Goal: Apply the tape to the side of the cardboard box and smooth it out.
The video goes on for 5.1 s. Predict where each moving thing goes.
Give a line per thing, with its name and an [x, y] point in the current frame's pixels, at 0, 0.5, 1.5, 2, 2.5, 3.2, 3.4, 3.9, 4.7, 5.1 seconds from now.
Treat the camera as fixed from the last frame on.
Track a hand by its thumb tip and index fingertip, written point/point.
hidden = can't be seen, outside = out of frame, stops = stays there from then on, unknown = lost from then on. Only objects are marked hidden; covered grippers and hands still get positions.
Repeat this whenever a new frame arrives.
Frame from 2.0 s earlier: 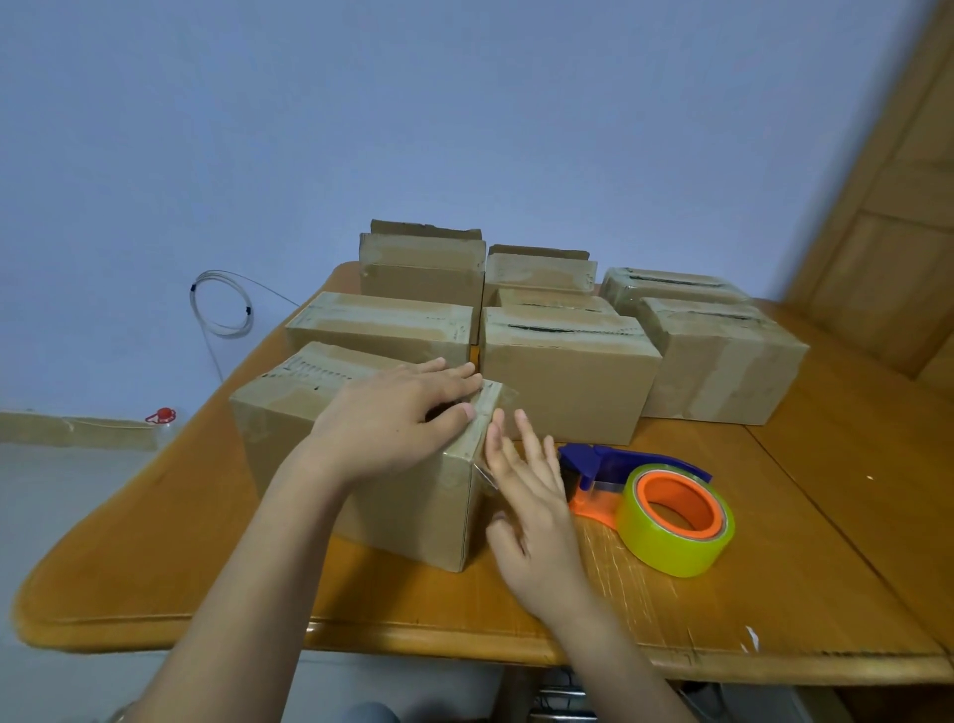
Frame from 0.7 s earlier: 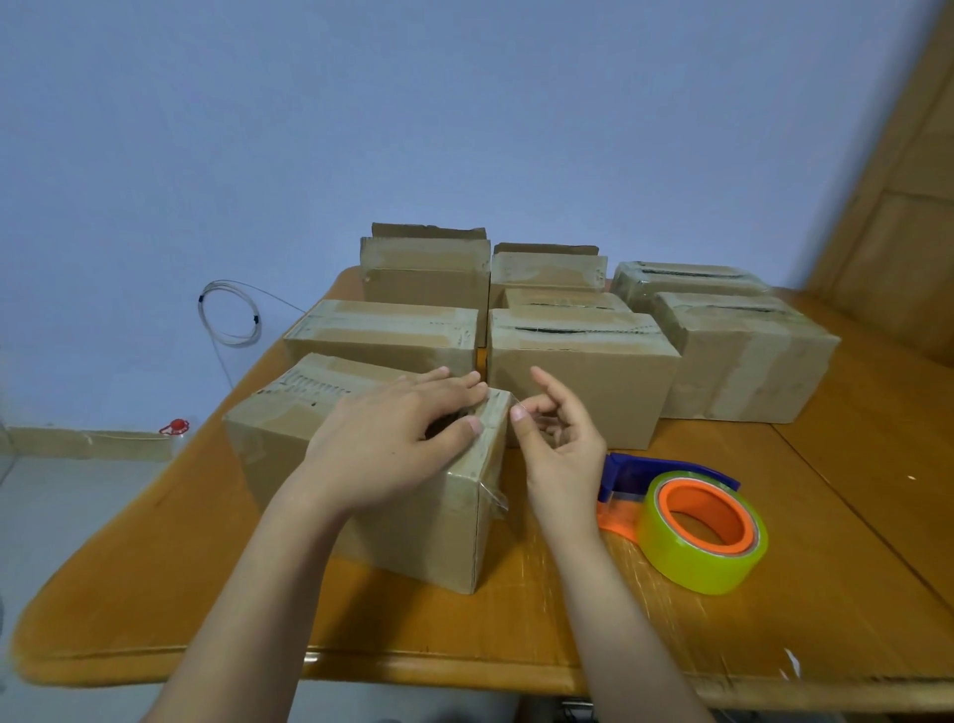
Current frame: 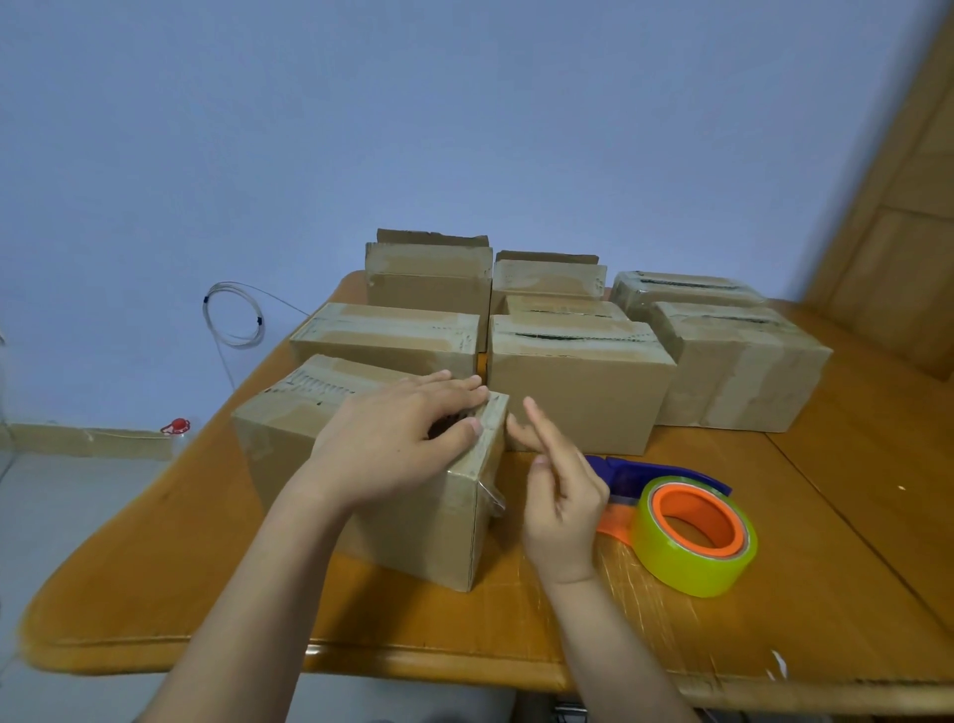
cardboard box with white label: [371, 470] [372, 469] [375, 476] [374, 475] [372, 476] [372, 476] [380, 478] [455, 517] [480, 500] [478, 491]
left hand: [483, 416]/[501, 379] [483, 416]/[498, 380] [478, 413]/[494, 382] [477, 417]/[493, 385] [476, 420]/[491, 395] [479, 420]/[495, 386] [481, 428]/[500, 390] [458, 409]/[458, 387] [505, 478]/[507, 417] [501, 431]/[504, 378]
right hand: [544, 449]/[535, 399] [527, 459]/[521, 400] [476, 502]/[472, 491] [480, 489]/[494, 480] [468, 476]/[472, 388] [476, 460]/[476, 397] [507, 437]/[483, 401] [526, 518]/[510, 486] [531, 516]/[504, 488] [678, 465]/[655, 409]

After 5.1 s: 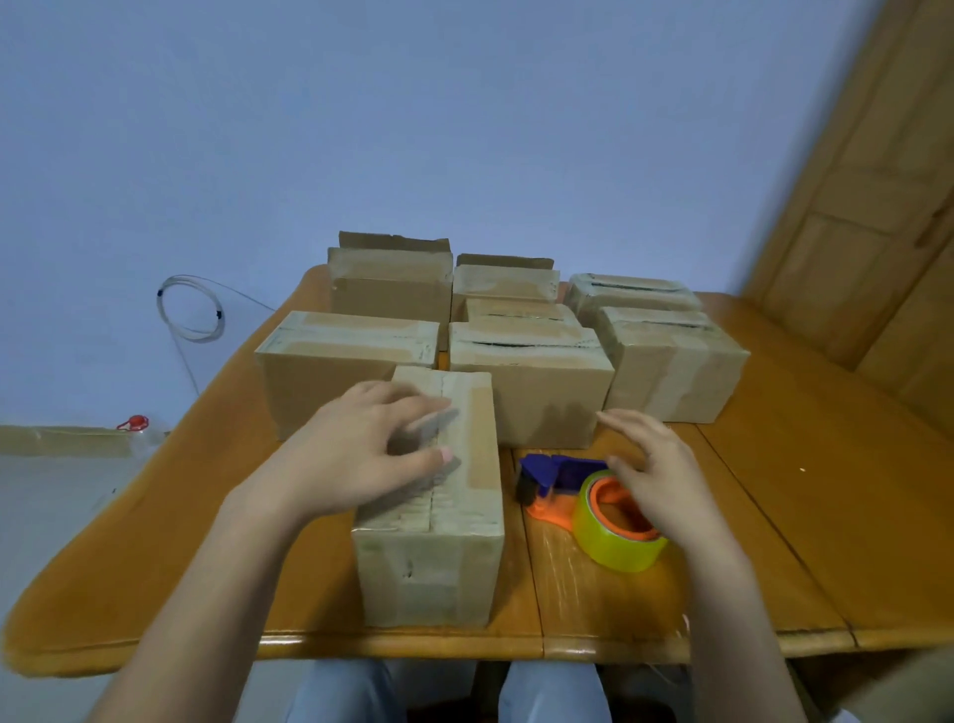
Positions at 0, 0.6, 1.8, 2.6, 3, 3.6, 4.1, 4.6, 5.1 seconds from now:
cardboard box with white label: [432, 499] [457, 512] [523, 519] stops
blue and orange tape dispenser with yellow roll: [599, 510] [592, 505] [620, 344] [604, 353] [670, 358] [667, 383] [655, 395] [633, 420] [625, 427]
left hand: [450, 450]/[457, 394] [490, 465]/[488, 406] [534, 339]/[520, 331] [511, 341]/[494, 347] [431, 351]/[432, 355] [442, 378]/[442, 382] [442, 386]/[445, 389] [455, 396]/[447, 408] [458, 439]/[462, 414]
right hand: [612, 462]/[593, 414] [594, 486]/[553, 447] [651, 337]/[600, 294] [623, 345]/[577, 297] [678, 366]/[648, 302] [672, 394]/[640, 334] [660, 406]/[627, 348] [654, 439]/[620, 375] [646, 445]/[613, 377]

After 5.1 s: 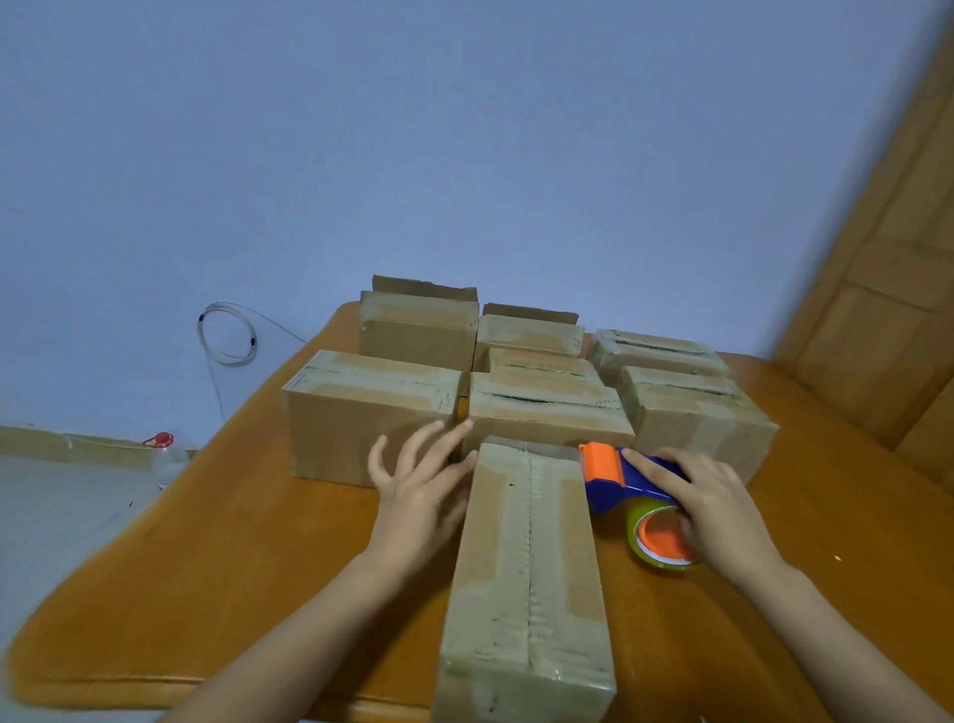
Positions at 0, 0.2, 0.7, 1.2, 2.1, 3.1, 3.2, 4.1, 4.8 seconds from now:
cardboard box with white label: [528, 584] [528, 584] [504, 601] [387, 592] [375, 579] [372, 582] [371, 579] [339, 535] [329, 528]
blue and orange tape dispenser with yellow roll: [644, 499] [637, 497] [621, 514] [568, 548] [563, 548] [563, 559] [586, 563] [620, 580] [614, 574]
left hand: [470, 493]/[477, 468] [450, 504]/[459, 489] [609, 549]/[569, 457] [468, 545]/[511, 484] [491, 511]/[524, 448] [494, 508]/[524, 446] [494, 509]/[524, 445] [416, 539]/[505, 468] [457, 539]/[471, 452]
right hand: [665, 517]/[633, 443] [661, 515]/[625, 442] [645, 532]/[617, 455] [589, 590]/[581, 492] [577, 575]/[564, 499] [581, 641]/[528, 526] [586, 603]/[545, 502] [612, 569]/[592, 545] [558, 501]/[524, 484]

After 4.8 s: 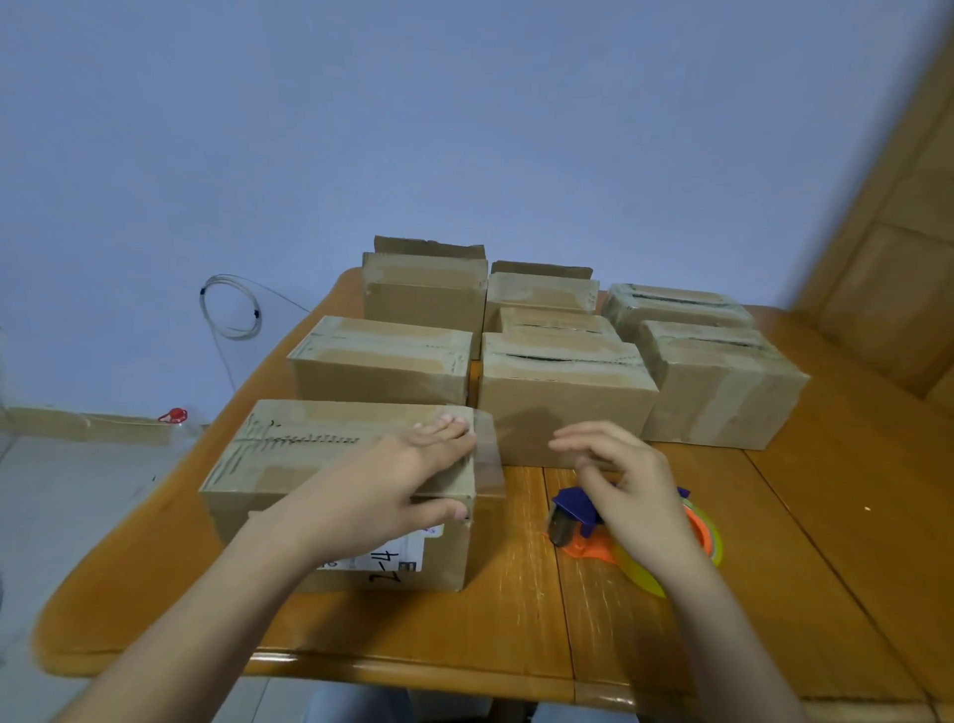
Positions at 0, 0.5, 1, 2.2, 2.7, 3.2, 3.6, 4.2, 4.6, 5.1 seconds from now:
left hand: [478, 503]/[488, 414] [476, 457]/[471, 376] [454, 489]/[457, 393] [452, 488]/[457, 393] [466, 495]/[455, 395] [462, 492]/[452, 389] [470, 490]/[451, 392] [455, 493]/[451, 394] stops
right hand: [581, 461]/[545, 445] [503, 505]/[473, 424] [463, 553]/[462, 450] [475, 439]/[468, 431] [484, 478]/[473, 422] [490, 506]/[476, 455] [449, 525]/[447, 501] [438, 514]/[467, 483] [431, 490]/[466, 376] [440, 504]/[448, 407]

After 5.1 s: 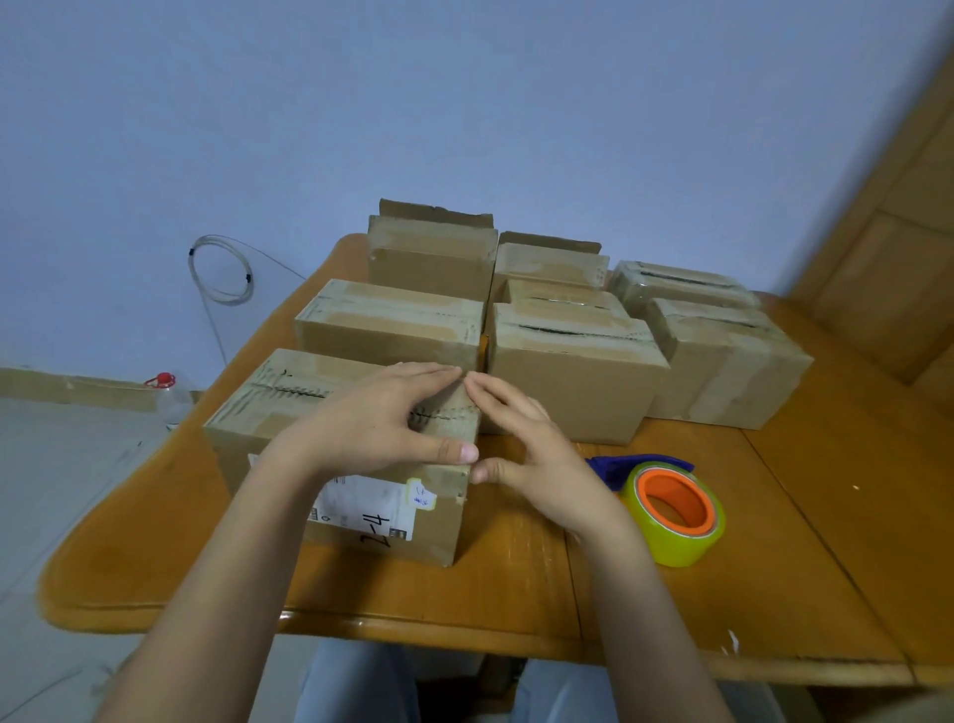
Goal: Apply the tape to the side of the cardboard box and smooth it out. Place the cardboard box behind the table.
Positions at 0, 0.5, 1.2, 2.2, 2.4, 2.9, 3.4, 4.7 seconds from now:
cardboard box with white label: [347, 456] [347, 456] [350, 457] [354, 458] [355, 459] [351, 465] [346, 470] [446, 282]
left hand: [481, 454]/[470, 360] [480, 453]/[468, 361] [497, 459]/[467, 361] [479, 451]/[467, 359] [479, 451]/[467, 361] [484, 441]/[453, 364] [480, 426]/[438, 362] [472, 261]/[492, 110]
right hand: [457, 469]/[466, 373] [453, 492]/[464, 377] [475, 453]/[467, 383] [473, 485]/[471, 454] [465, 485]/[476, 486] [470, 489]/[465, 491] [555, 484]/[529, 480] [511, 262]/[489, 103]

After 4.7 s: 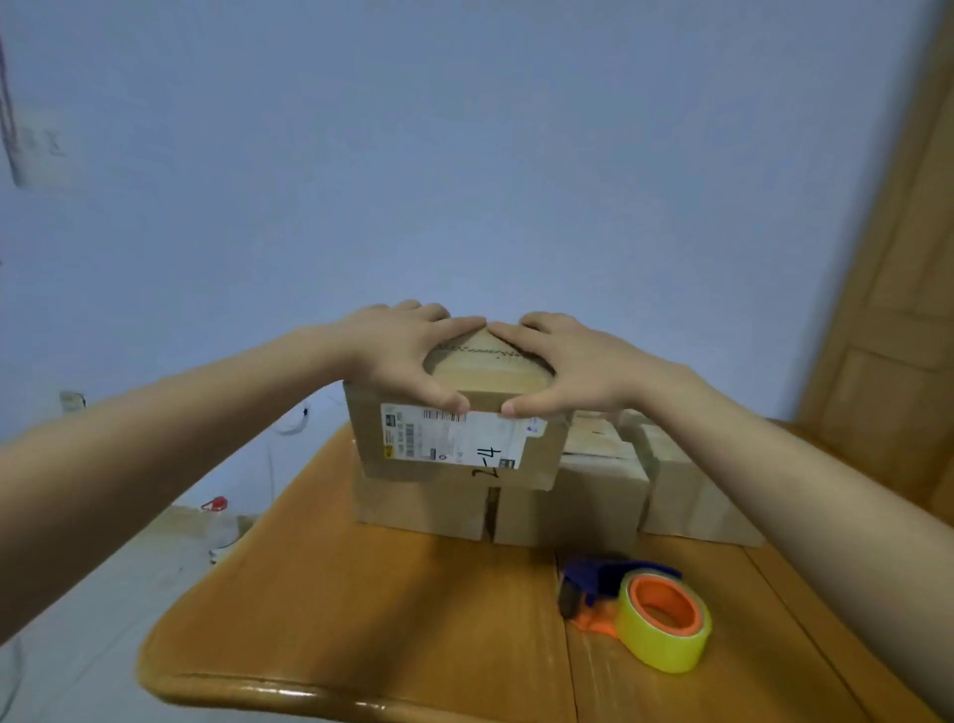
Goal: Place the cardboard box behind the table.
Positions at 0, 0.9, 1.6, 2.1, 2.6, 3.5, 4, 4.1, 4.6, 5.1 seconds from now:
cardboard box with white label: [459, 414] [451, 350] [458, 401] [451, 412] [451, 409] [444, 400] stops
left hand: [470, 402]/[488, 314] [456, 349]/[465, 288] [454, 405]/[463, 361] [464, 413]/[458, 392] [465, 403]/[462, 395] [541, 373]/[542, 345] [556, 387]/[551, 377] [554, 387]/[550, 383] [551, 409]/[551, 390] [549, 419]/[552, 385]
right hand: [497, 402]/[484, 313] [473, 352]/[469, 293] [472, 410]/[467, 364] [461, 411]/[463, 398] [458, 405]/[458, 403] [559, 388]/[552, 356] [555, 382]/[555, 379] [556, 385]/[555, 384] [556, 415]/[547, 387] [554, 421]/[554, 390]

